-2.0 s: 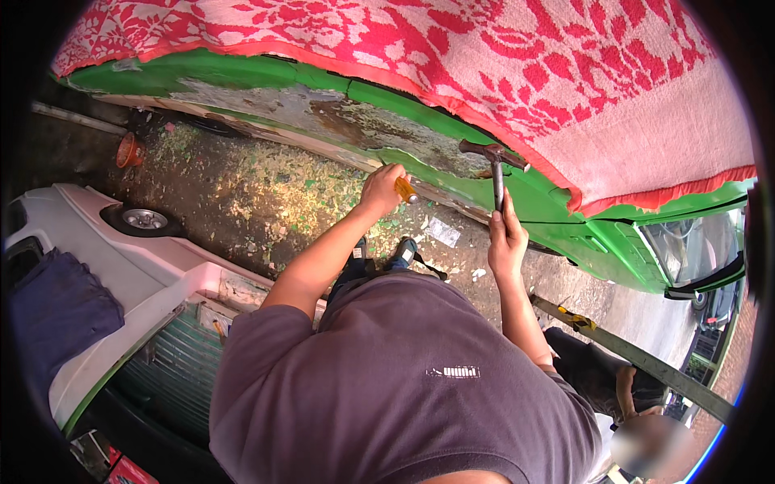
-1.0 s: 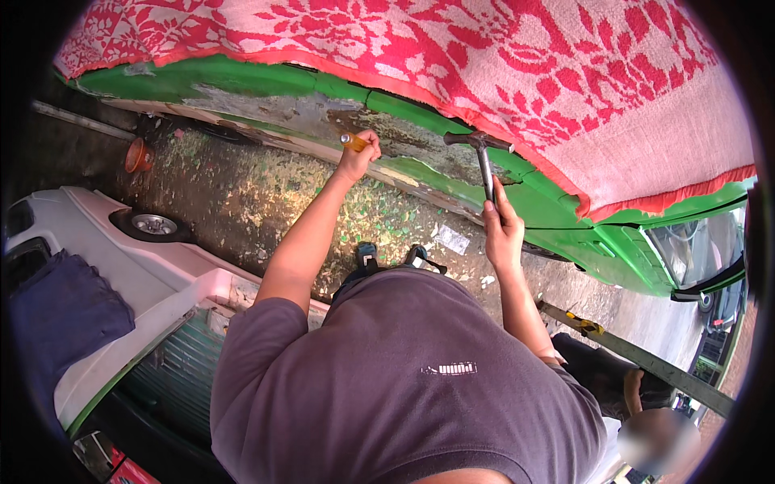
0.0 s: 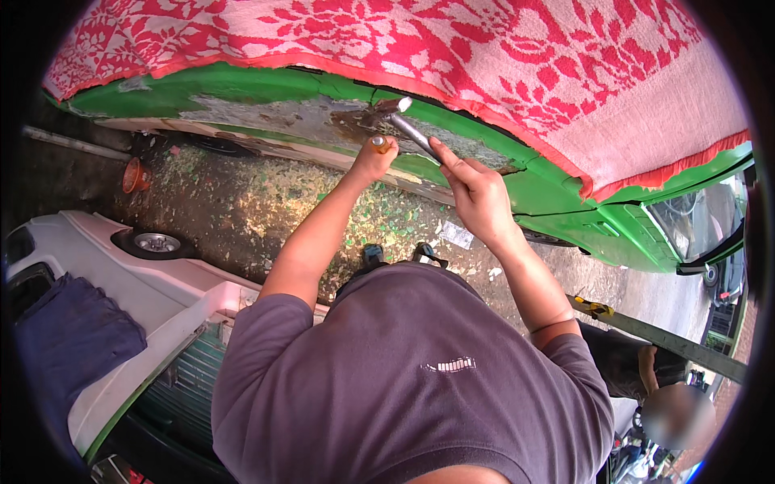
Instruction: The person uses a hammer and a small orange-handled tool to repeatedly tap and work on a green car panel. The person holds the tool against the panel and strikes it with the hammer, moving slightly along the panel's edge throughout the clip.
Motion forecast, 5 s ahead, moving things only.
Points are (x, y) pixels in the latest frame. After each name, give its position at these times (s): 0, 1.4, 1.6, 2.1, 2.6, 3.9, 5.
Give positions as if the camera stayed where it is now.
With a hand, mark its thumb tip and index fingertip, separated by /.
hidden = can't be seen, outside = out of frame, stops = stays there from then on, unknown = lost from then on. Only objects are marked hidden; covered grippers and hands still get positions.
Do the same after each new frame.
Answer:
metal hammer: (412, 132) (414, 139) (426, 127) (445, 132) (454, 142) (449, 141) (391, 126)
orange-handled chisel tool: (381, 145) (389, 141) (387, 143) (376, 150) (369, 175) (363, 141) (375, 139)
left hand: (398, 148)/(395, 153) (399, 148)/(397, 154) (400, 150)/(398, 156) (391, 156)/(389, 160) (387, 169)/(384, 171) (381, 148)/(380, 152) (390, 144)/(389, 153)
right hand: (446, 174)/(432, 146) (449, 175)/(436, 145) (451, 171)/(440, 139) (464, 172)/(463, 145) (471, 177)/(470, 151) (466, 179)/(468, 154) (439, 162)/(415, 132)

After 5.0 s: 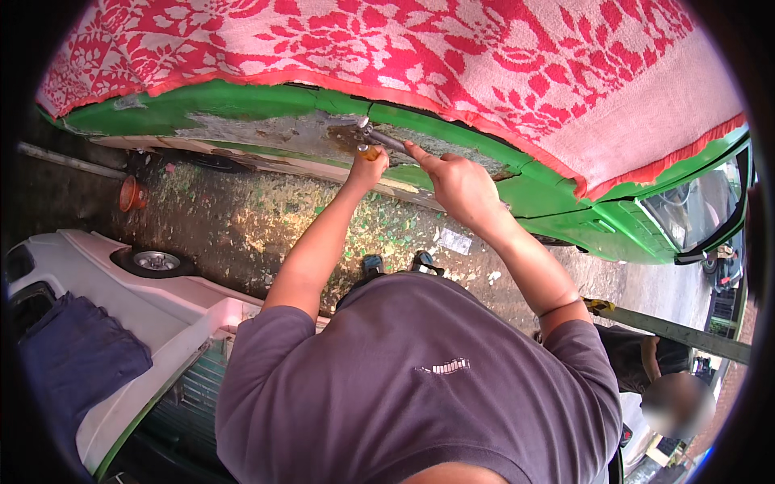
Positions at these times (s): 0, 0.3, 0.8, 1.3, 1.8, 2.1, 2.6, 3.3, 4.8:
metal hammer: (386, 140) (385, 140) (400, 137) (406, 145) (396, 143) (413, 143) (406, 149) (438, 141) (418, 145)
orange-handled chisel tool: (369, 152) (374, 150) (371, 155) (375, 153) (374, 153) (373, 155) (378, 173) (362, 164) (377, 158)
left hand: (385, 157)/(384, 166) (387, 155)/(386, 162) (386, 159)/(386, 166) (390, 157)/(388, 166) (388, 158)/(388, 163) (388, 157)/(388, 165) (385, 176)/(385, 182) (378, 166)/(379, 173) (393, 161)/(391, 167)
right hand: (434, 173)/(409, 146) (437, 174)/(409, 148) (442, 175)/(420, 147) (448, 177)/(428, 148) (436, 173)/(419, 146) (445, 177)/(429, 149) (442, 182)/(429, 156) (462, 175)/(457, 147) (447, 185)/(434, 154)

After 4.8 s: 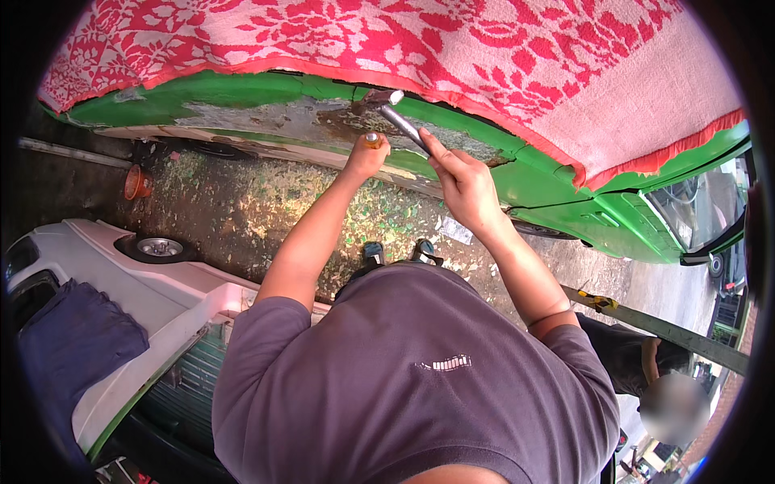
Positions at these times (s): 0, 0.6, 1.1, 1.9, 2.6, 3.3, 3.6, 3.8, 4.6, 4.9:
metal hammer: (404, 126) (402, 126) (398, 138) (404, 132) (404, 125) (402, 125) (397, 126) (395, 132) (408, 131) (455, 131)
right hand: (436, 168)/(420, 135) (442, 168)/(424, 133) (441, 173)/(421, 144) (441, 167)/(424, 134) (441, 166)/(424, 135) (439, 168)/(419, 134) (437, 167)/(415, 131) (439, 167)/(415, 135) (441, 167)/(428, 138) (471, 166)/(471, 140)

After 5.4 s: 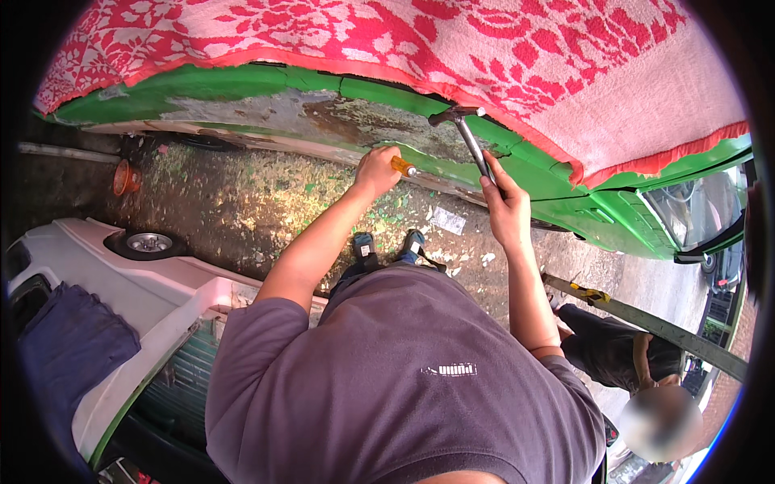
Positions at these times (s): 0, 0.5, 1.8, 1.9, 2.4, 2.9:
metal hammer: (470, 140) (451, 160) (457, 146) (459, 141) (410, 130) (429, 123)
orange-handled chisel tool: (401, 166) (337, 146) (367, 122) (366, 118) (380, 121) (408, 127)
left hand: (398, 164)/(396, 157) (358, 143)/(355, 140) (389, 124)/(386, 132) (387, 119)/(385, 126) (400, 122)/(396, 132) (417, 130)/(407, 132)
right hand: (483, 180)/(486, 155) (461, 191)/(456, 183) (458, 190)/(458, 172) (462, 184)/(460, 167) (450, 173)/(437, 137) (472, 171)/(459, 133)

